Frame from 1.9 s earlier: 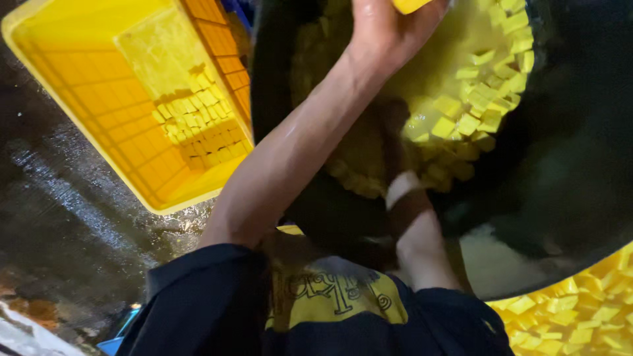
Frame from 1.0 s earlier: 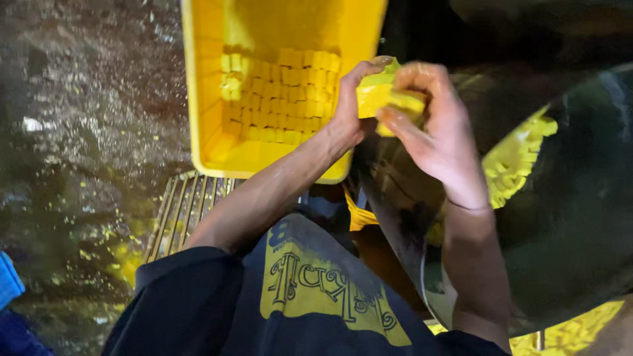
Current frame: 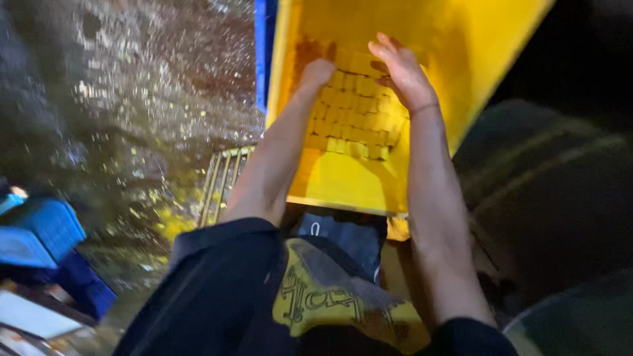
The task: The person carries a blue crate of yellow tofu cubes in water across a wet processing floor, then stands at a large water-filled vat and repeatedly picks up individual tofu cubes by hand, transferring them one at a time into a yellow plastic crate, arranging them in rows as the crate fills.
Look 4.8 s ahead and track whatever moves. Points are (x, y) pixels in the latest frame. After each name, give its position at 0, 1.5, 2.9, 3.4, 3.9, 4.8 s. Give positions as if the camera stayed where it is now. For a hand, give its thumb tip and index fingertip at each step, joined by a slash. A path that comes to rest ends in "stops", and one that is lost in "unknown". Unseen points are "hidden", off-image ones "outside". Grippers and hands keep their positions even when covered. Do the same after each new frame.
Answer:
stack of yellow tofu cubes: hidden hidden (538, 170) hidden hidden (423, 63)
left hand: (335, 40)/(319, 16) (471, 224)/(466, 218) (547, 155)/(552, 161) unknown
right hand: (371, 51)/(376, 36) (487, 214)/(488, 209) (476, 195)/(487, 187) (451, 167)/(459, 155) (565, 251)/(573, 221) (424, 55)/(414, 49)

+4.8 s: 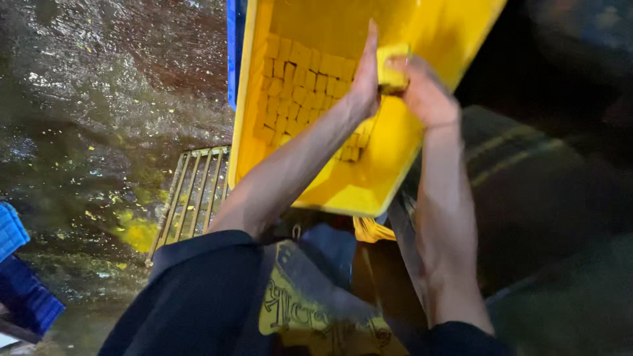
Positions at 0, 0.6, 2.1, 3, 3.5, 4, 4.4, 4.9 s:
stack of yellow tofu cubes: hidden hidden hidden (465, 194) (462, 183) (500, 153) (602, 187) (502, 151)
left hand: (370, 27)/(403, 48) (364, 30)/(350, 23) (471, 212)/(475, 202) (481, 182)/(481, 180) (478, 174)/(479, 176) (507, 138)/(512, 136) (608, 165)/(620, 177) (517, 122)/(535, 107)
right hand: (393, 59)/(384, 53) (388, 60)/(398, 55) (463, 204)/(466, 199) (464, 213)/(466, 205) (476, 188)/(492, 183) (510, 186)/(511, 178) (485, 172)/(488, 163) (534, 228)/(553, 206)

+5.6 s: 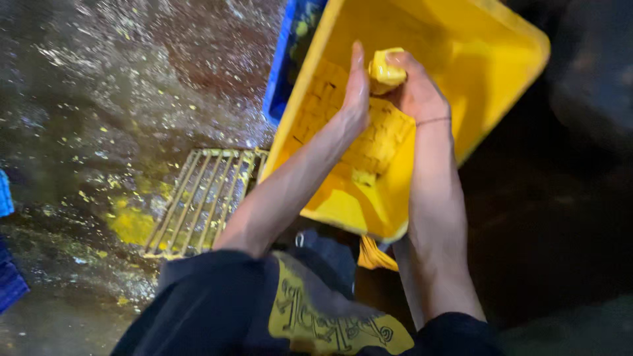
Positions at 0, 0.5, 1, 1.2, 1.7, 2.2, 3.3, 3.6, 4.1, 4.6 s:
stack of yellow tofu cubes: hidden hidden hidden hidden hidden hidden (508, 208) (553, 194) outside (537, 217)
left hand: (358, 52)/(372, 59) (331, 82)/(333, 76) outside/(593, 343) (500, 284)/(492, 268) (465, 245)/(455, 235) (475, 250)/(464, 250) (523, 190)/(529, 200) (568, 171)/(581, 180) outside (530, 171)/(549, 159)
right hand: (391, 54)/(380, 52) (387, 57)/(389, 49) (516, 312)/(524, 305) (418, 243)/(424, 237) (412, 250)/(414, 241) (501, 233)/(509, 234) (531, 198)/(544, 194) (560, 204)/(558, 199) (495, 188)/(496, 183) (534, 266)/(562, 252)

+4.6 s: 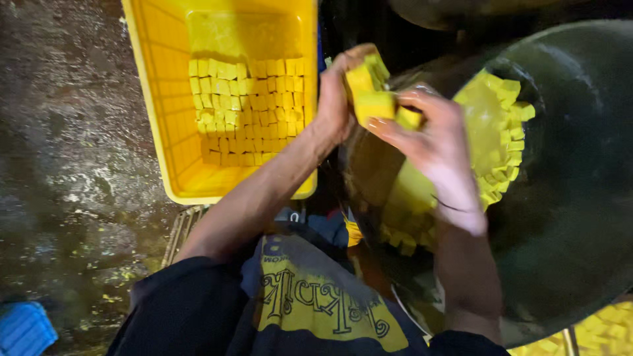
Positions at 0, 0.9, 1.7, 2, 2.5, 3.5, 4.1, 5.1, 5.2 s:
stack of yellow tofu cubes: (372, 91) (278, 33) hidden hidden hidden hidden hidden hidden hidden
stack of yellow tofu cubes: hidden hidden hidden hidden hidden hidden (421, 153) (510, 90) (499, 81)
left hand: (355, 61)/(374, 47) (240, 18)/(265, 34) (410, 101)/(404, 75) (463, 191)/(464, 181) (403, 181)/(403, 172) (407, 129)/(403, 123) (418, 136)/(422, 139) (502, 64)/(526, 71) (477, 55)/(513, 59)
right hand: (373, 125)/(382, 101) (260, 30)/(290, 25) (419, 212)/(429, 188) (391, 201)/(398, 202) (345, 187)/(350, 190) (425, 109)/(436, 108) (435, 158)/(441, 154) (405, 112)/(409, 101) (415, 126)/(417, 114)

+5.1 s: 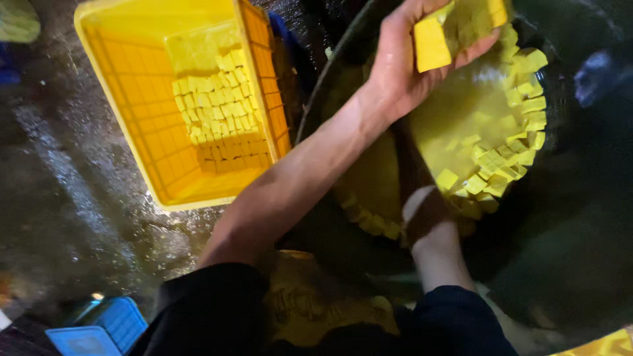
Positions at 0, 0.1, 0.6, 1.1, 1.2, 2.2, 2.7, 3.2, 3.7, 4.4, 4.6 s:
stack of yellow tofu cubes: (457, 28) (399, 21) (276, 77) (233, 69) (229, 55) hidden hidden hidden hidden hidden hidden
stack of yellow tofu cubes: hidden hidden hidden hidden hidden hidden hidden hidden hidden (390, 143) (413, 142)
left hand: outside outside (265, 55)/(289, 32) (213, 55)/(246, 55) (202, 55)/(233, 66) (289, 82)/(295, 76) (378, 179)/(376, 172) (373, 169)/(376, 160) (386, 151)/(390, 136) (386, 151)/(405, 127) (418, 136)/(424, 125)
right hand: (392, 85)/(396, 72) (397, 98)/(398, 84) (261, 94)/(268, 64) (199, 59)/(207, 58) (202, 38)/(205, 49) (332, 183)/(344, 154) (364, 194)/(372, 183) (408, 189)/(416, 174) (442, 131)/(461, 110) (431, 158)/(431, 155) (427, 157)/(428, 150)

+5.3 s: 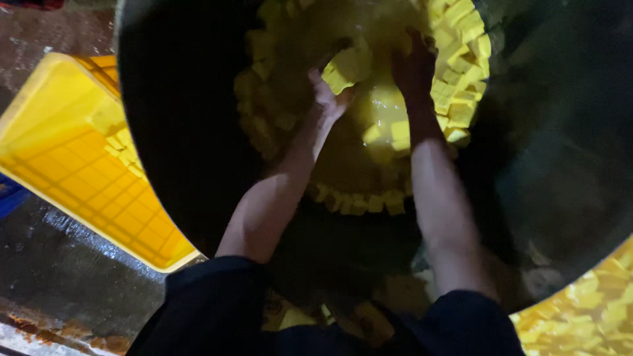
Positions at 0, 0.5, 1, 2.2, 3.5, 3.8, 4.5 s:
stack of yellow tofu cubes: (346, 68) (332, 23) (125, 97) (135, 77) hidden hidden hidden
left hand: (324, 47)/(354, 37) (302, 3)/outside (66, 85)/(79, 59) (95, 84)/(122, 66) unknown
right hand: (395, 37)/(413, 10) (331, 89)/(338, 69) (325, 83)/(324, 76) (125, 83)/(137, 75) (384, 157)/(395, 143) (348, 137)/(355, 130) (417, 70)/(426, 75)

